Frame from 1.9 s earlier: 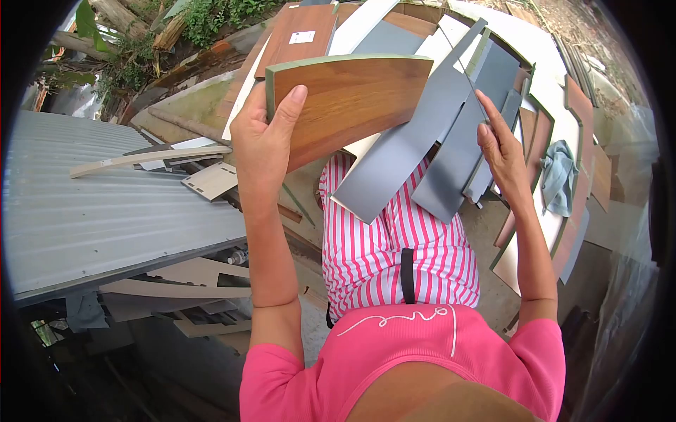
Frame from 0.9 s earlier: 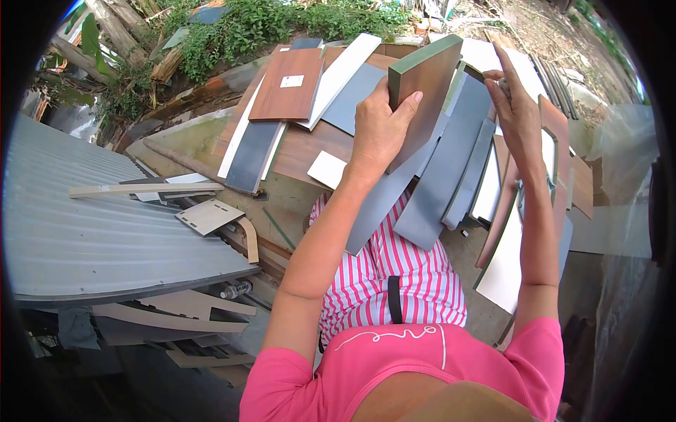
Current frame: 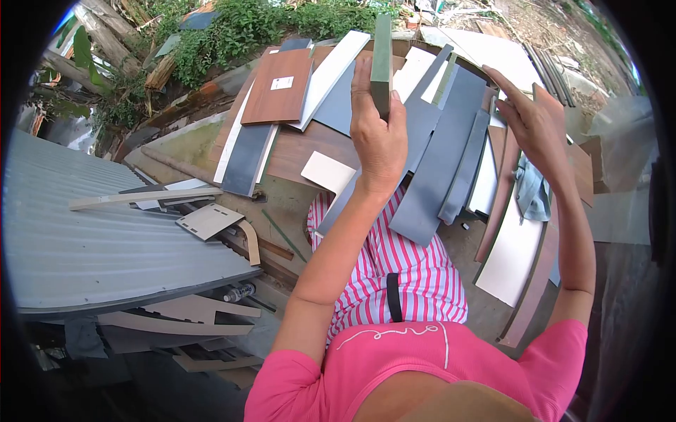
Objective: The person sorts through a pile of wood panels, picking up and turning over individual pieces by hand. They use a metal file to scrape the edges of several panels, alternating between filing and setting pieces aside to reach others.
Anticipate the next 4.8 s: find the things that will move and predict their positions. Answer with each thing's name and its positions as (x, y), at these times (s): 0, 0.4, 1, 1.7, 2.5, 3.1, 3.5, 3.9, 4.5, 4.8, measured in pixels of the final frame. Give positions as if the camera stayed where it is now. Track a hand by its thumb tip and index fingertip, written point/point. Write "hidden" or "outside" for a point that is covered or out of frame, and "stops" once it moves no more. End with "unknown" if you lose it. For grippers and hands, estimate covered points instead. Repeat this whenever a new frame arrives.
flat metal file: (457, 108) (441, 120) (442, 111) (394, 137) (462, 130) (518, 149) (491, 144) (455, 134) (465, 141) (450, 144)
brown woodgrain panel: (382, 65) (399, 83) (390, 102) (369, 134) (315, 143) (432, 118) (443, 128) stops
left hand: (401, 99)/(377, 72) (411, 102)/(391, 49) (374, 102)/(363, 60) (332, 141)/(318, 120) (239, 176)/(229, 162) (406, 128)/(403, 125) (368, 139)/(373, 142) (265, 119)/(278, 123) (266, 107)/(280, 112) (270, 107)/(276, 113)
right hand: (498, 103)/(491, 66) (452, 141)/(439, 118) (461, 149)/(450, 123) (424, 186)/(412, 155) (469, 169)/(470, 144) (511, 179)/(518, 159) (483, 176)/(491, 155) (456, 177)/(462, 155) (464, 181)/(471, 159) (454, 181)/(461, 159)

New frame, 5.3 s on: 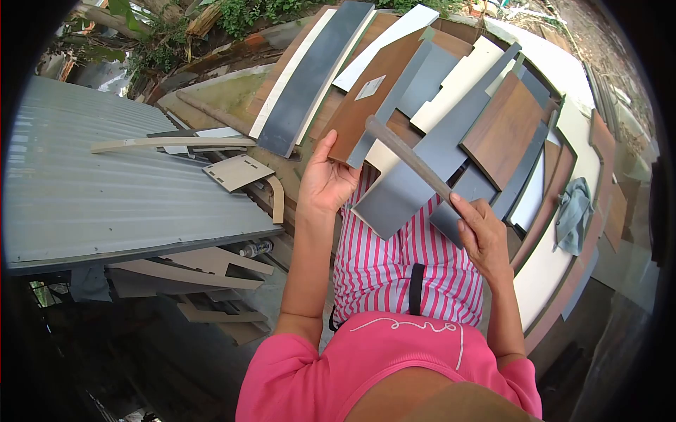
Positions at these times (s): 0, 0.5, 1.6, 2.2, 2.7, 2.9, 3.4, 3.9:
flat metal file: (428, 174) (498, 143) (546, 144) (474, 195) (541, 153) (523, 178) (542, 175) (543, 189)
reddish wood panel with white sticker: (375, 95) (406, 171) (409, 147) (456, 149) (444, 143) (436, 143) (390, 137) (419, 82)
left hand: (326, 133)/(345, 125) (342, 203)/(362, 199) (375, 197)/(376, 186) (417, 194)/(407, 181) (405, 190)/(396, 179) (398, 187)/(391, 175) (350, 172)/(348, 156) (398, 93)/(395, 88)
right hand: (461, 218)/(455, 190) (513, 195)/(508, 170) (543, 192)/(551, 168) (528, 243)/(513, 217) (555, 177)/(547, 157) (531, 195)/(525, 179) (547, 212)/(543, 194) (546, 222)/(542, 205)

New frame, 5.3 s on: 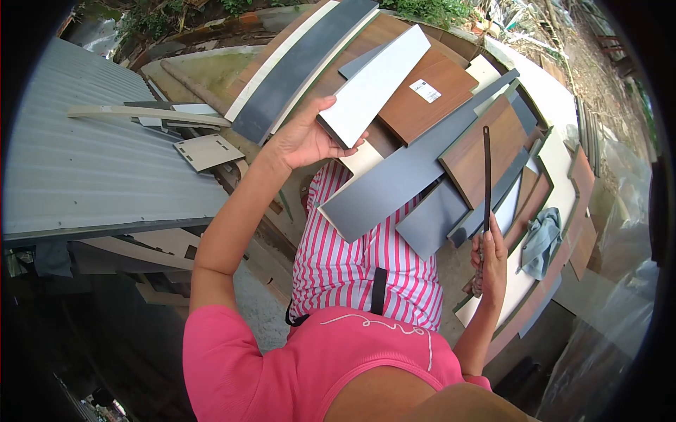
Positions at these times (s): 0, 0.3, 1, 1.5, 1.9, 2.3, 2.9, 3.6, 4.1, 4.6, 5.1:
flat metal file: (488, 195) (479, 189) (371, 251) (447, 151) (452, 137) (460, 137) (439, 139) (497, 113) (535, 139) (424, 191) (501, 150)
white plank: (375, 84) (373, 153) (368, 169) (374, 215) (370, 213) (361, 208) (383, 209) (380, 149) (323, 136) (323, 141) (377, 146)
left hand: (333, 94)/(357, 107) (316, 201)/(361, 201) (336, 198)/(350, 181) (328, 252)/(344, 233) (324, 249)/(339, 233) (318, 257)/(341, 237) (368, 253)/(383, 235) (322, 260)/(329, 220) (321, 254)/(331, 214) (303, 127)/(317, 110) (365, 145)/(365, 123)
right hand: (489, 232)/(488, 214) (482, 226)/(481, 209) (404, 278)/(392, 261) (468, 189)/(460, 168) (471, 177)/(466, 156) (475, 177)/(471, 157) (454, 176)/(451, 156) (542, 168)/(524, 139) (541, 168)/(531, 142) (463, 227)/(457, 200) (498, 201)/(505, 176)

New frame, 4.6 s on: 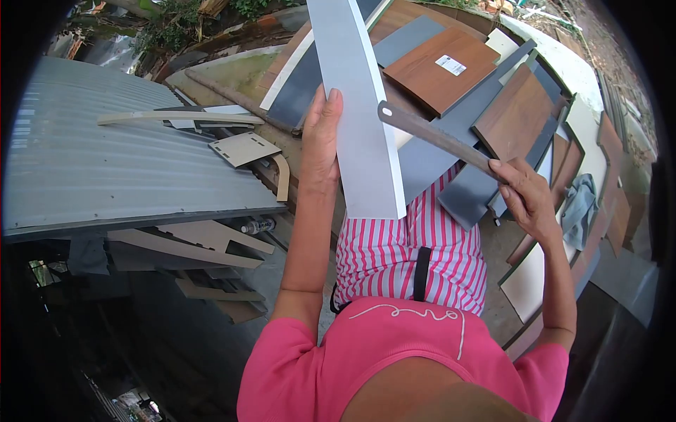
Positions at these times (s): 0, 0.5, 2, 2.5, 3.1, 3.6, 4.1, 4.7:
flat metal file: (459, 150) (529, 108) hidden (552, 153) (546, 166) (564, 185) (428, 195) (576, 114)
white plank: (357, 105) (409, 110) (466, 105) stops
long dark grey plank: (300, 87) (300, 87) (323, 53) (325, 54) (305, 61) (428, 108) (440, 119) (438, 118)
left hand: (336, 91)/(348, 79) (397, 107)/(395, 91) (269, 104)/(279, 116) (281, 107)/(289, 115) (215, 128)/(220, 117) (355, 148)/(338, 119) (375, 182)/(357, 132) (359, 182)/(339, 139)
right hand: (502, 185)/(492, 155) (533, 158)/(536, 134) (542, 174)/(548, 155) (542, 197)/(550, 180) (538, 198)/(544, 179) (556, 209)/(564, 189) (498, 242)/(481, 208) (581, 140)/(580, 126)

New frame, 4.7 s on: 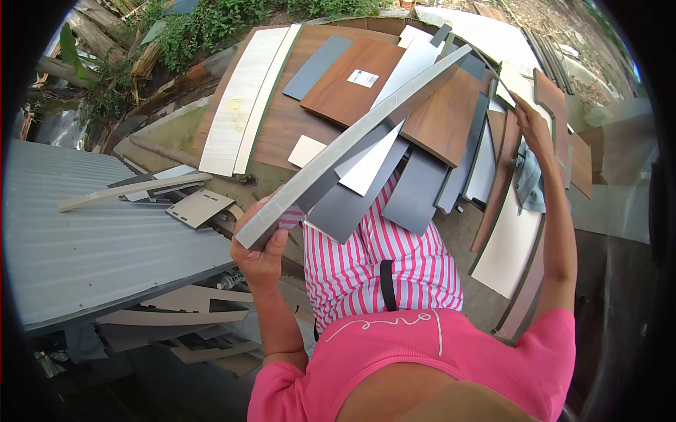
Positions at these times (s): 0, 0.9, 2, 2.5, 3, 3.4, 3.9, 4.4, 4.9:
flat metal file: (502, 84) (493, 84) (452, 102) (321, 229) (463, 66) (475, 72) (487, 85) (472, 85) (479, 86)
long dark grey plank: (354, 142) (355, 140) (328, 165) (341, 160) (343, 154) (335, 153) (328, 108) (328, 113) (333, 109)
left hand: (285, 234)/(260, 197) (275, 230)/(254, 201) (249, 219)/(246, 198) (248, 236)/(263, 223) (258, 237)/(278, 227) (260, 236)/(270, 220) (264, 168)/(264, 157) (261, 170)/(264, 166) (236, 163)/(243, 167)
right hand: (513, 108)/(508, 94) (506, 97)/(499, 87) (462, 144)/(462, 119) (379, 233)/(349, 231) (473, 92)/(472, 76) (484, 101)/(484, 85) (496, 116)/(496, 100) (479, 112)/(479, 95) (488, 123)/(489, 106)

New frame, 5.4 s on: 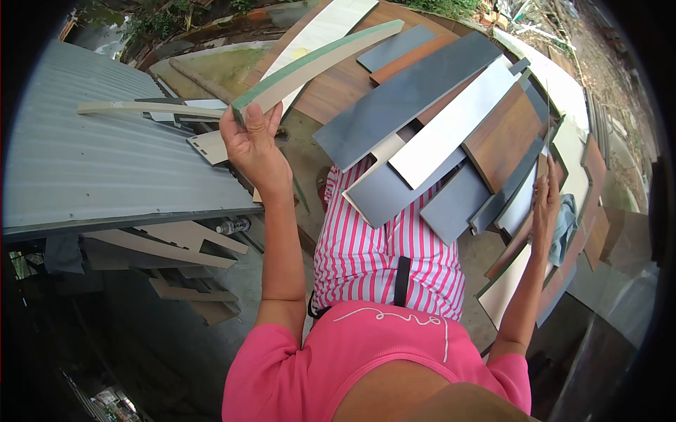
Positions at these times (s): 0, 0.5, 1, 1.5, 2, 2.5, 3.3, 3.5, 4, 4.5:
flat metal file: (547, 146) (542, 150) (386, 193) (520, 131) (526, 128) (419, 177) (495, 130) (534, 125) (530, 134) (534, 149)
narrow cream strip with green edges: (312, 63) (421, 114) (426, 132) (434, 129) (423, 128) (404, 159) (412, 159) (416, 159) (426, 166) (432, 166)
left hand: (249, 106)/(243, 101) (324, 165)/(310, 132) (350, 183)/(333, 144) (344, 186)/(325, 149) (323, 182)/(303, 157) (324, 205)/(348, 189) (322, 210)/(345, 195) (322, 210)/(346, 197) (343, 220)/(345, 202) (340, 221)/(343, 202)
right hand: (542, 176)/(547, 160) (537, 190)/(543, 172) (438, 241)/(427, 212) (524, 159)/(524, 144) (530, 156)/(531, 141) (453, 219)/(444, 194) (512, 167)/(509, 148) (537, 155)/(538, 140) (539, 154)/(535, 144) (541, 163)/(536, 155)

